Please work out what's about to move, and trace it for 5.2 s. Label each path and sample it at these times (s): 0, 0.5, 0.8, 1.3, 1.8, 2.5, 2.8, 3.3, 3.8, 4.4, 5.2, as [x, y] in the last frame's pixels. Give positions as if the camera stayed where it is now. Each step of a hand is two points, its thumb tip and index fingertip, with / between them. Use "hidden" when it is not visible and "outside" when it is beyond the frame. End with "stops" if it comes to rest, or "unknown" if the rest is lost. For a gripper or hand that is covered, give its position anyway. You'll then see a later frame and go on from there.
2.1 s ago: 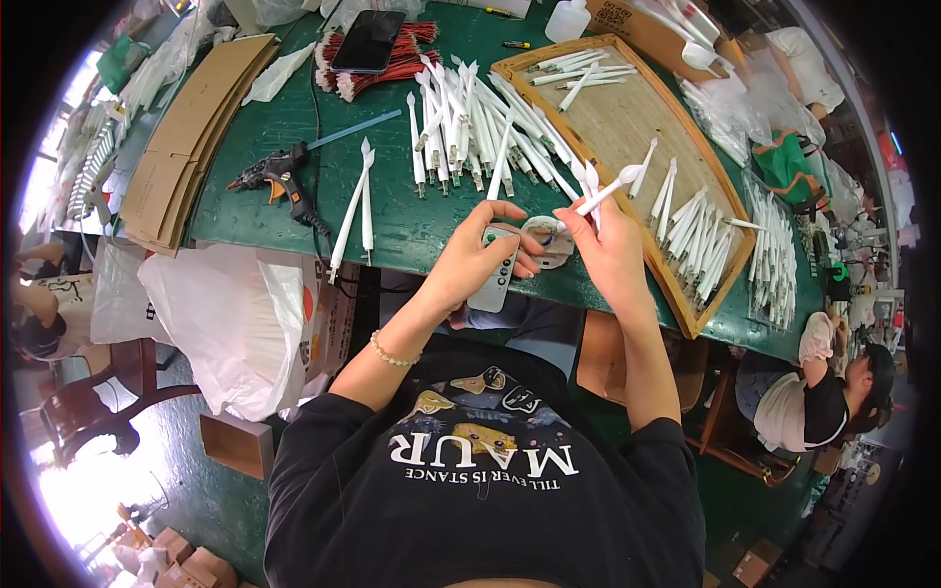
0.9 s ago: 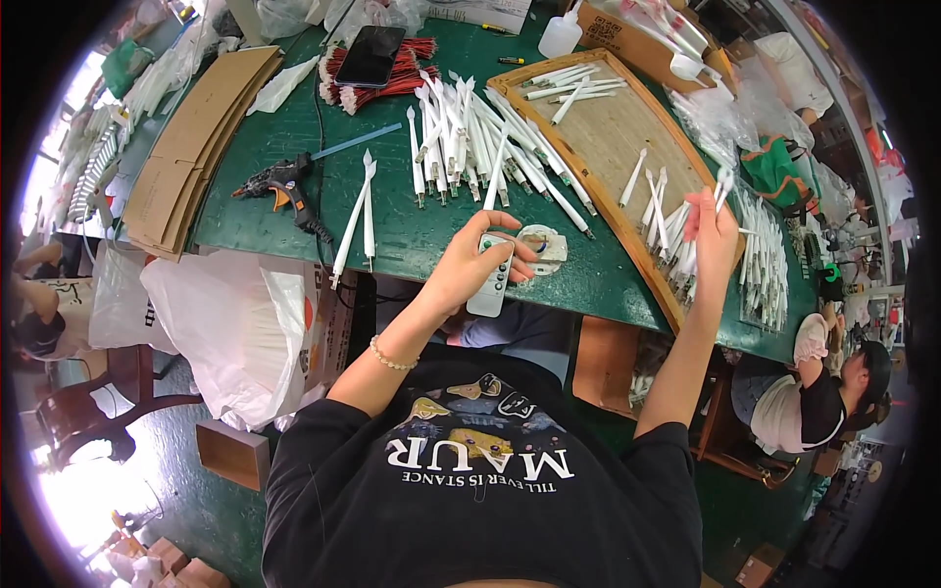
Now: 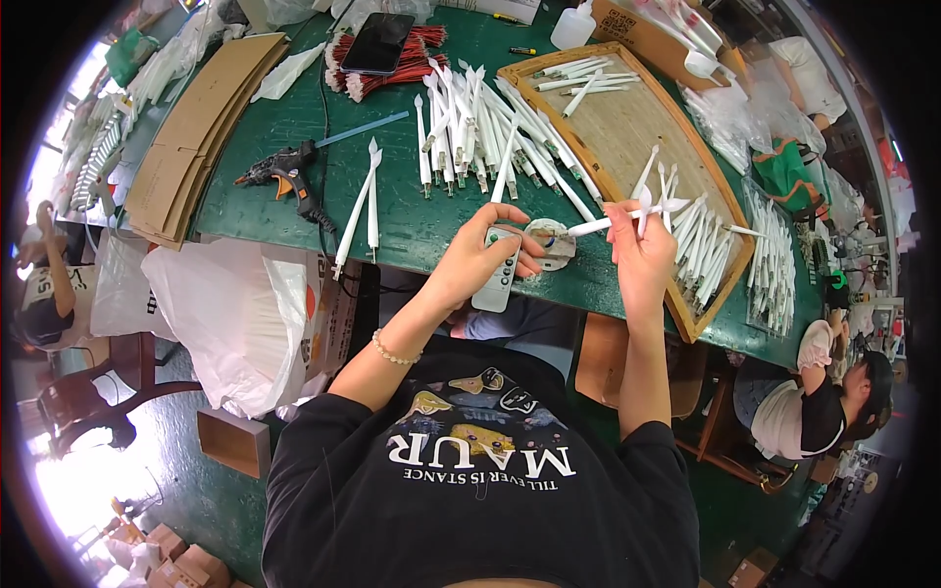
few white LED candles: [629, 218] [623, 215] [620, 207] [599, 198] [600, 197] [672, 221] [625, 216] [615, 212] [602, 200] [599, 199] hidden
right hand: [618, 207]/[608, 207] [597, 215]/[601, 211] [592, 206]/[598, 209] [574, 200]/[590, 207] [580, 199]/[594, 206] [688, 187]/[658, 207] [618, 200]/[603, 219] [590, 213]/[591, 209] [577, 205]/[582, 202] [576, 207]/[582, 202] [638, 140]/[641, 144]

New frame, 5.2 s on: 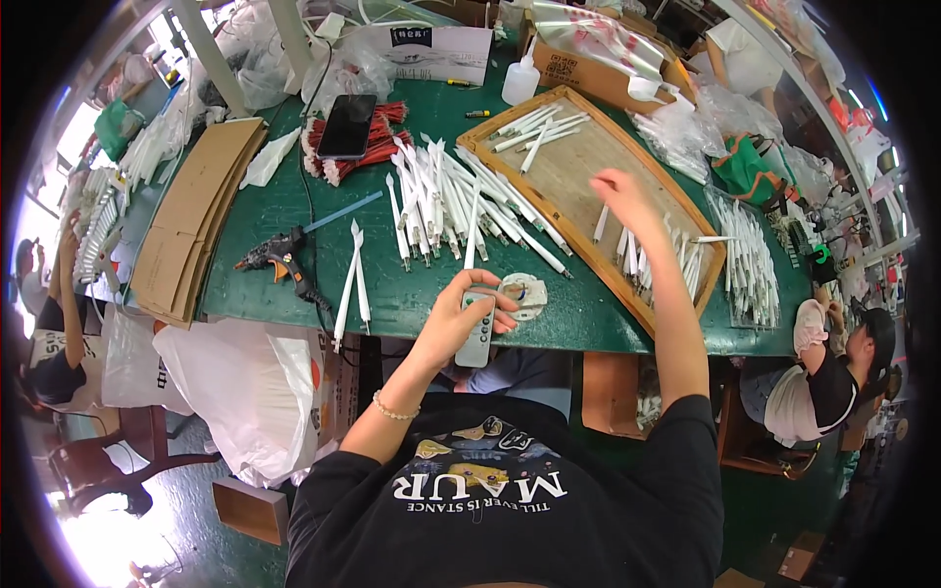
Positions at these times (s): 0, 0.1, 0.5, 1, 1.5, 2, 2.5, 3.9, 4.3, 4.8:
bunch of white LED candles: [538, 129] [538, 129] [538, 129] [538, 133] [525, 126] [528, 128] [599, 103] [581, 251] [602, 262] [584, 260]
left hand: [491, 299]/[497, 284] [491, 300]/[497, 286] [490, 306]/[497, 290] [494, 308]/[501, 293] [494, 307]/[500, 292] [494, 305]/[503, 290] [493, 304]/[502, 288] [520, 288]/[527, 291] [516, 293]/[517, 284] [500, 305]/[496, 279]
right hand: [594, 181]/[599, 184] [563, 161]/[568, 170] [539, 140]/[542, 155] [542, 115]/[549, 113] [529, 104]/[537, 113] [533, 106]/[538, 112] [588, 87]/[600, 88] [574, 229]/[566, 226] [578, 245]/[578, 247] [558, 253]/[562, 262]

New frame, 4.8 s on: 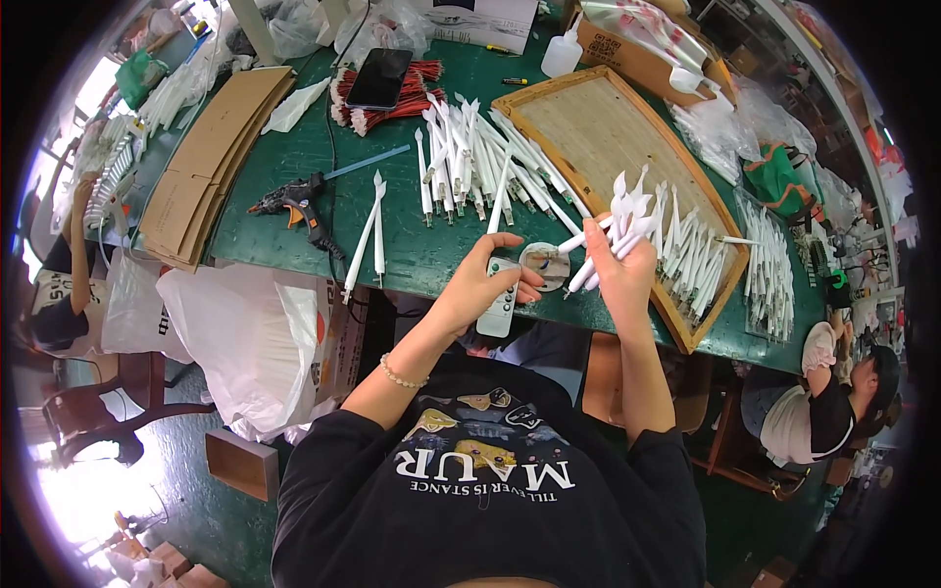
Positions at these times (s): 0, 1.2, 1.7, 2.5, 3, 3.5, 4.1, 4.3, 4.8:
bunch of white LED candles: [617, 232] [652, 201] [667, 196] [683, 177] [622, 220] [626, 242] [602, 232] stops
white LED candle: [591, 232] [621, 204] [636, 206] [619, 212] stops
left hand: [521, 271]/[519, 244] [515, 271]/[518, 250] [514, 272]/[520, 252] [518, 273]/[526, 256] [554, 282]/[553, 286] [523, 276]/[521, 253] stops
right hand: [588, 224]/[590, 234] [631, 184]/[635, 203] [653, 181]/[661, 189] [670, 163]/[672, 166] [595, 210]/[595, 208] [599, 234]/[598, 233] [575, 231]/[575, 227] stops

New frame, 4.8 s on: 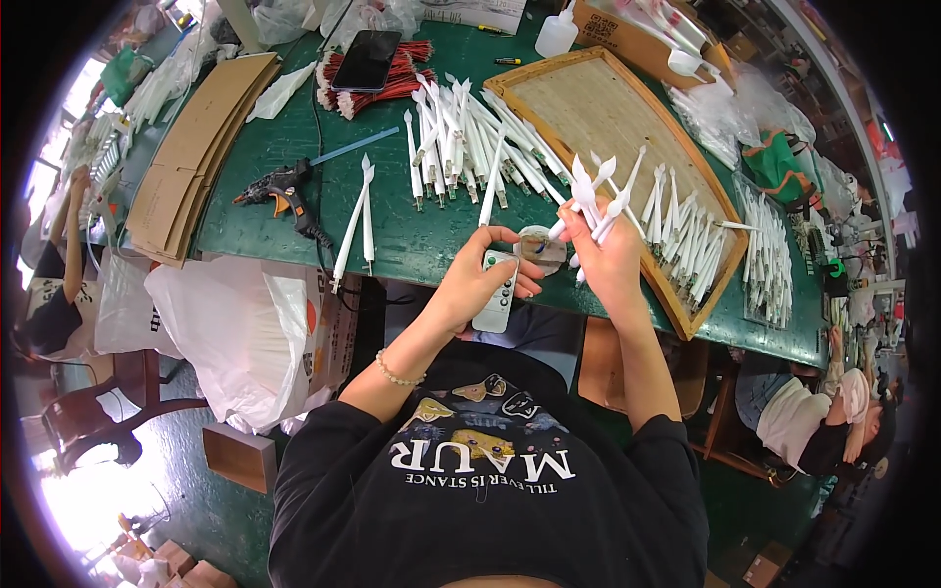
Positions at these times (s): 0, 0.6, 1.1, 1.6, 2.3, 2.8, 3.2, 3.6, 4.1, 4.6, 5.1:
small grey remote control: [496, 293] [495, 296] [519, 321] [508, 319] [497, 287] [497, 287] [494, 290] [493, 290] [502, 305] [509, 312] [513, 316]
bunch of white LED candles: [594, 216] [693, 163] [627, 217] [638, 234] [599, 204] [592, 201] [591, 202] [642, 168] [652, 194] [626, 234] [633, 237]
left hand: [514, 262]/[517, 242] [515, 264]/[520, 245] [565, 282]/[570, 284] [549, 280]/[557, 286] [516, 256]/[518, 237] [518, 256]/[519, 238] [515, 261]/[518, 239] [515, 261]/[519, 240] [539, 267]/[550, 253] [561, 278]/[560, 279] [554, 265]/[561, 275]
right hand: [566, 213]/[568, 208] [682, 163]/[688, 178] [624, 189]/[601, 194] [615, 211]/[608, 210] [576, 206]/[582, 205] [565, 204]/[579, 202] [567, 204]/[575, 207] [620, 169]/[624, 175] [651, 159]/[633, 166] [641, 200]/[616, 207] [633, 210]/[609, 226]

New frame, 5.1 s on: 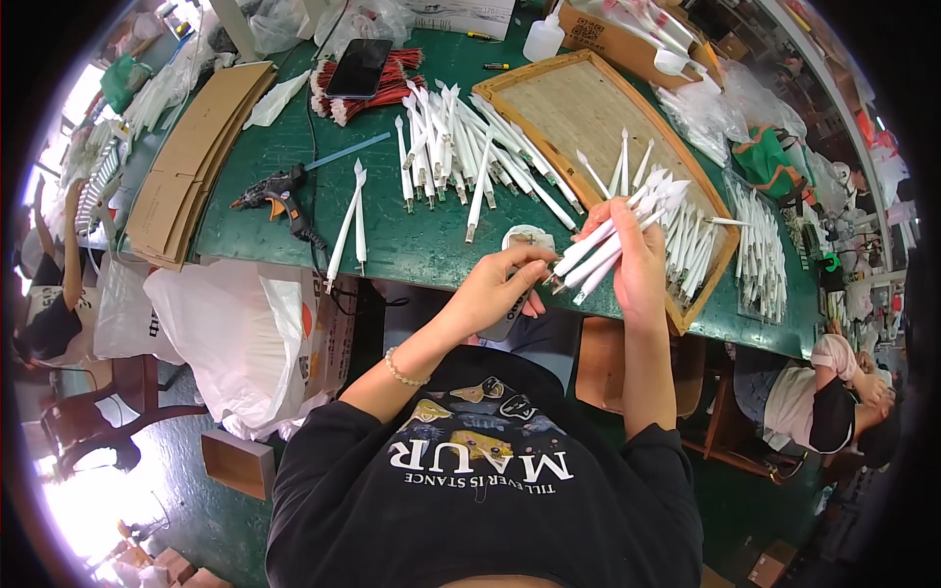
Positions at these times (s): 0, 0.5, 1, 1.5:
small grey remote control: [503, 313] [497, 311] [486, 285] [484, 285]
bunch of white LED candles: [619, 232] [628, 224] [577, 210] [563, 212]
left hand: [542, 262]/[550, 273] [537, 270]/[539, 282] [506, 255]/[505, 238] [504, 254]/[504, 238]
right hand: [618, 206]/[595, 222] [611, 209]/[590, 218] [566, 214]/[566, 209] [551, 220]/[550, 216]

